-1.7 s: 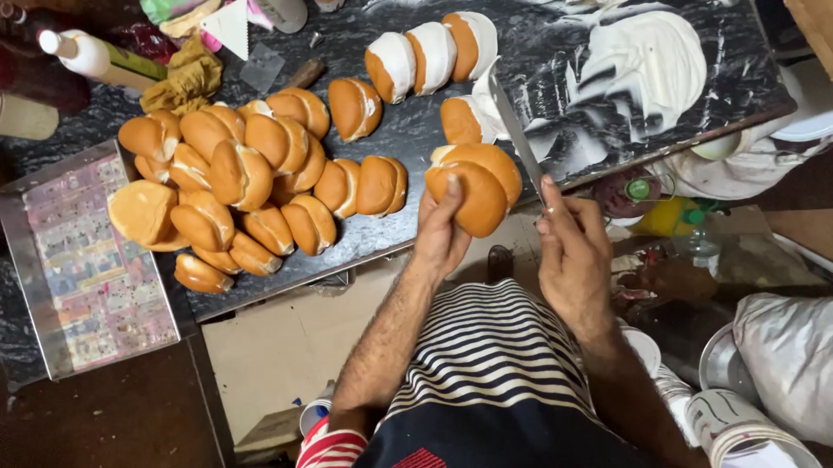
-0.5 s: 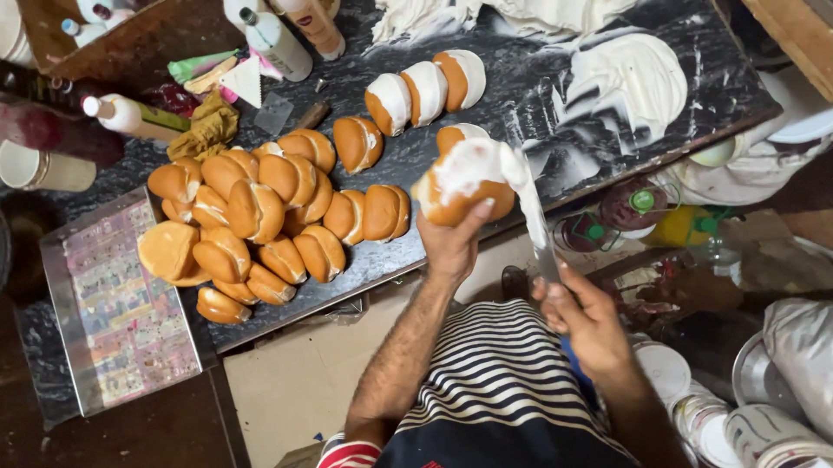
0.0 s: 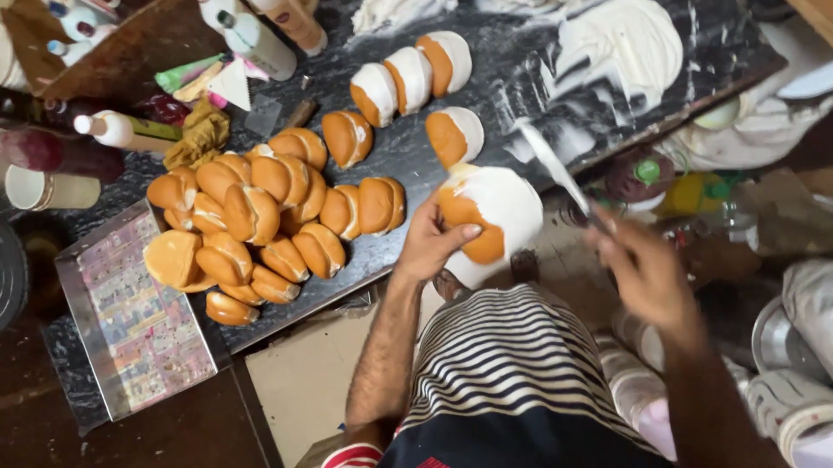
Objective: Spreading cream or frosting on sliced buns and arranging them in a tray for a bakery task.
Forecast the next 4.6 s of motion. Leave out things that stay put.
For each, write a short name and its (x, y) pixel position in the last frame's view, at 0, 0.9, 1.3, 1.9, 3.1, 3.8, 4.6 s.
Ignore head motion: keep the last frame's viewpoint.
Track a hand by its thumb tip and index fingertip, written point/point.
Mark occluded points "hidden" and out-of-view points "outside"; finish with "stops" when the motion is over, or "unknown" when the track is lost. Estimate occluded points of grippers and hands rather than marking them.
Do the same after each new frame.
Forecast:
metal spatula with blue handle: (582, 202) (465, 218) (495, 235) (524, 221) (580, 196) (586, 89) (471, 191)
folded golden bun: (489, 214) (387, 166) (394, 182) (429, 183) (398, 139) (402, 146) (402, 146)
folded golden bun: (380, 204) (380, 204) (380, 204) (380, 204) (380, 204) (367, 196) (419, 179)
left hand: (478, 225)/(466, 182) (376, 190)/(392, 162) (429, 203)/(393, 168) (437, 210)/(416, 162) (387, 139)/(390, 139) (383, 195)/(334, 176) (403, 184)/(400, 158)
right hand: (603, 243)/(594, 208) (479, 258)/(474, 228) (502, 261)/(487, 258) (571, 252)/(550, 230) (572, 233)/(565, 221) (589, 119)/(594, 97) (482, 225)/(470, 191)

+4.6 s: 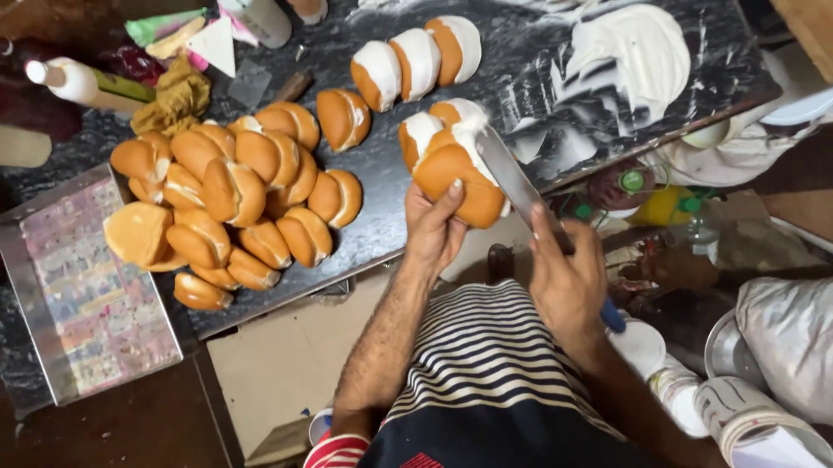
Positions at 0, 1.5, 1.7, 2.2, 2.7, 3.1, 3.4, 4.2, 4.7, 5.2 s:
metal spatula with blue handle: (531, 205) (611, 207) (579, 222) (553, 189) (567, 268) (544, 226) (592, 298) (559, 257) (514, 221) (518, 217)
folded golden bun: (461, 179) (585, 245) (561, 225) (529, 185) (489, 170) (511, 183) (508, 187) (492, 197) (439, 164) (471, 193)
left hand: (460, 186)/(458, 158) (529, 241)/(535, 203) (500, 216)/(526, 204) (486, 195)/(510, 172) (488, 195)/(479, 155) (527, 209)/(490, 168) (507, 209)/(485, 157) (456, 212)/(485, 196) (424, 187)/(443, 159) (504, 216)/(468, 181)
right hand: (532, 241)/(535, 207) (626, 248)/(619, 214) (598, 247)/(591, 223) (552, 239)/(566, 204) (573, 301)/(553, 295) (553, 280)/(561, 242) (590, 319)/(575, 290) (566, 274)/(566, 256) (523, 263)/(528, 231) (530, 275)/(534, 235)

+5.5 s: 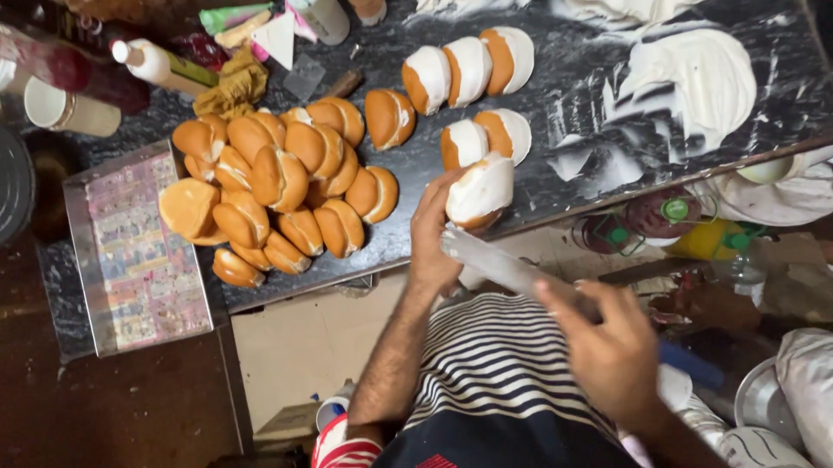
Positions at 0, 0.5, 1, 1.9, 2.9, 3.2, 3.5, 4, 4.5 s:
metal spatula with blue handle: (540, 283) (523, 228) (475, 270) (664, 238) (638, 186) (629, 241) (635, 249) (662, 266) (710, 248)
folded golden bun: (480, 192) (477, 271) (413, 196) (423, 160) stops
folded golden bun: (389, 118) (389, 118) (389, 118) (372, 103) (524, 210) (551, 205) (598, 215) (598, 195) (617, 231)
left hand: (482, 212)/(461, 168) (449, 253)/(478, 244) (382, 196)/(402, 188) (381, 96)/(355, 93) (501, 213)/(506, 185) (544, 213)/(526, 180) (608, 240)/(567, 184) (596, 219)/(566, 174) (590, 238)/(582, 202)
right hand: (570, 308)/(547, 281) (552, 239)/(531, 220) (494, 275)/(466, 268) (642, 290)/(664, 268) (647, 201)/(635, 177) (630, 277)/(634, 245) (641, 289)/(643, 249) (664, 315)/(666, 274) (725, 304)/(723, 264)

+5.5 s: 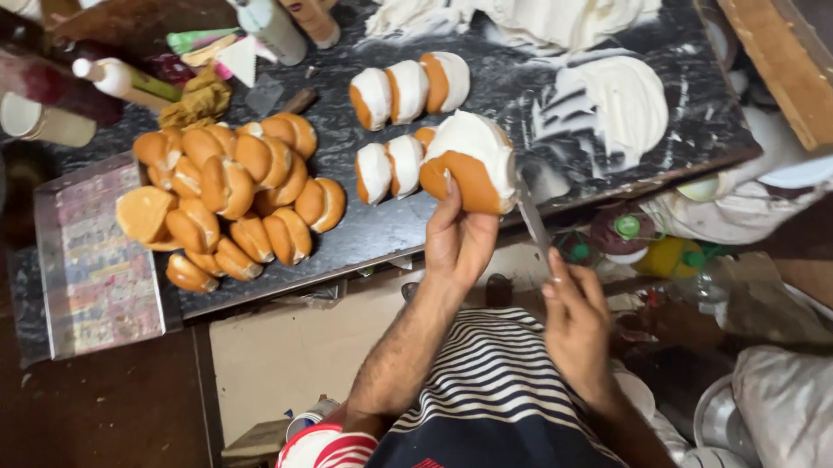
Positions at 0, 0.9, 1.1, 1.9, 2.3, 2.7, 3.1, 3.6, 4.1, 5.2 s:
metal spatula with blue handle: (540, 237) (572, 225) (524, 214) (544, 231) (582, 268) (608, 278) (637, 180) (583, 157) (487, 191) (547, 244)
folded golden bun: (469, 162) (492, 230) (501, 268) (402, 230) (411, 215) (414, 203) stops
folded golden bun: (288, 235) (288, 235) (288, 235) (288, 235) (288, 235) (288, 235) (278, 238) (314, 253) (439, 226) (459, 179)
left hand: (446, 181)/(461, 155) (484, 253)/(484, 207) (465, 262)/(499, 235) (389, 229)/(401, 226) (406, 213)/(400, 213) (308, 225)/(269, 229) (296, 232)/(257, 225) (331, 237)/(273, 242) (406, 230)/(406, 203) (465, 200)/(441, 163)
right hand: (548, 285)/(552, 251) (594, 282)/(585, 245) (564, 235)/(546, 206) (554, 260)/(547, 253) (585, 269)/(579, 265) (607, 271)/(601, 266) (641, 218)/(649, 191) (591, 188)/(593, 168) (504, 227)/(495, 197) (554, 278)/(548, 247)

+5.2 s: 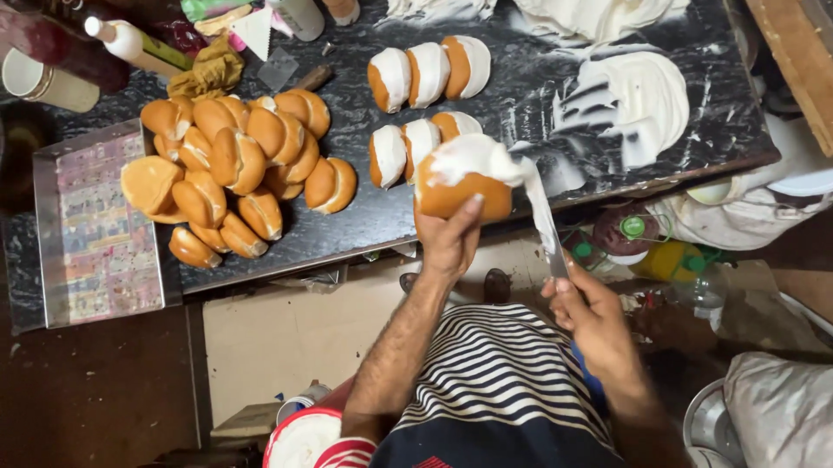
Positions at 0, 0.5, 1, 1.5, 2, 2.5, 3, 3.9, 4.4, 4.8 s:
metal spatula with blue handle: (553, 250) (580, 224) (539, 245) (533, 232) (521, 221) (570, 301) (528, 246) (529, 250) (548, 293) (494, 233)
folded golden bun: (466, 179) (499, 215) (477, 193) (456, 173) (470, 202) (466, 205) (457, 266) (450, 210) (459, 205) (473, 283)
left hand: (473, 202)/(450, 163) (489, 230)/(479, 189) (446, 207)/(468, 185) (440, 193)/(452, 163) (502, 221)/(462, 178) (472, 223)/(457, 177) (424, 257)/(455, 249) (479, 231)/(449, 192) (465, 231)/(449, 186) (447, 276)/(474, 257)
right hand: (559, 284)/(554, 253) (597, 269)/(589, 240) (554, 265)/(550, 240) (549, 282)/(550, 248) (536, 274)/(537, 234) (584, 335)/(555, 301) (556, 264)/(539, 248) (533, 282)/(525, 241) (560, 316)/(541, 287) (532, 248)/(506, 229)

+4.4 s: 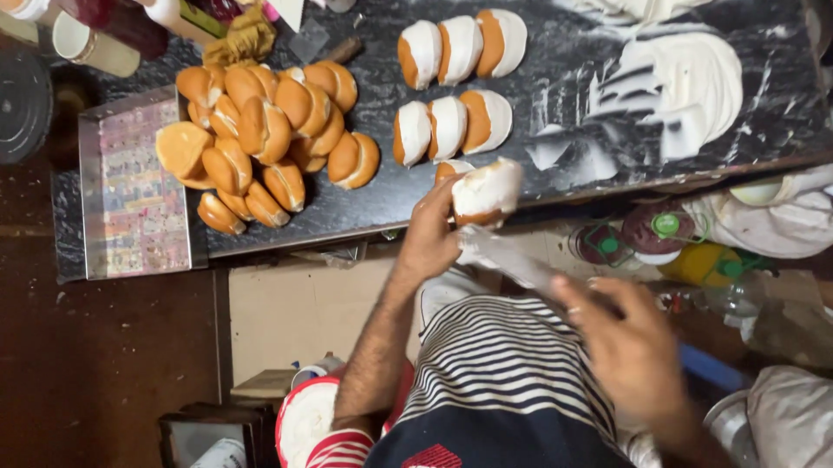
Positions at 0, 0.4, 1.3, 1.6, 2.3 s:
metal spatula with blue handle: (566, 289) (518, 223) (563, 236) (579, 221) (588, 108)
folded golden bun: (485, 192) (490, 273) (396, 206) (409, 200) (424, 161)
left hand: (489, 219)/(477, 172) (466, 262)/(495, 247) (377, 205)/(390, 198) (399, 197)/(392, 196) (426, 200)/(419, 182)
right hand: (576, 316)/(560, 283) (556, 244)/(531, 221) (563, 249)/(563, 223) (565, 259)/(566, 250) (532, 206)/(528, 178)

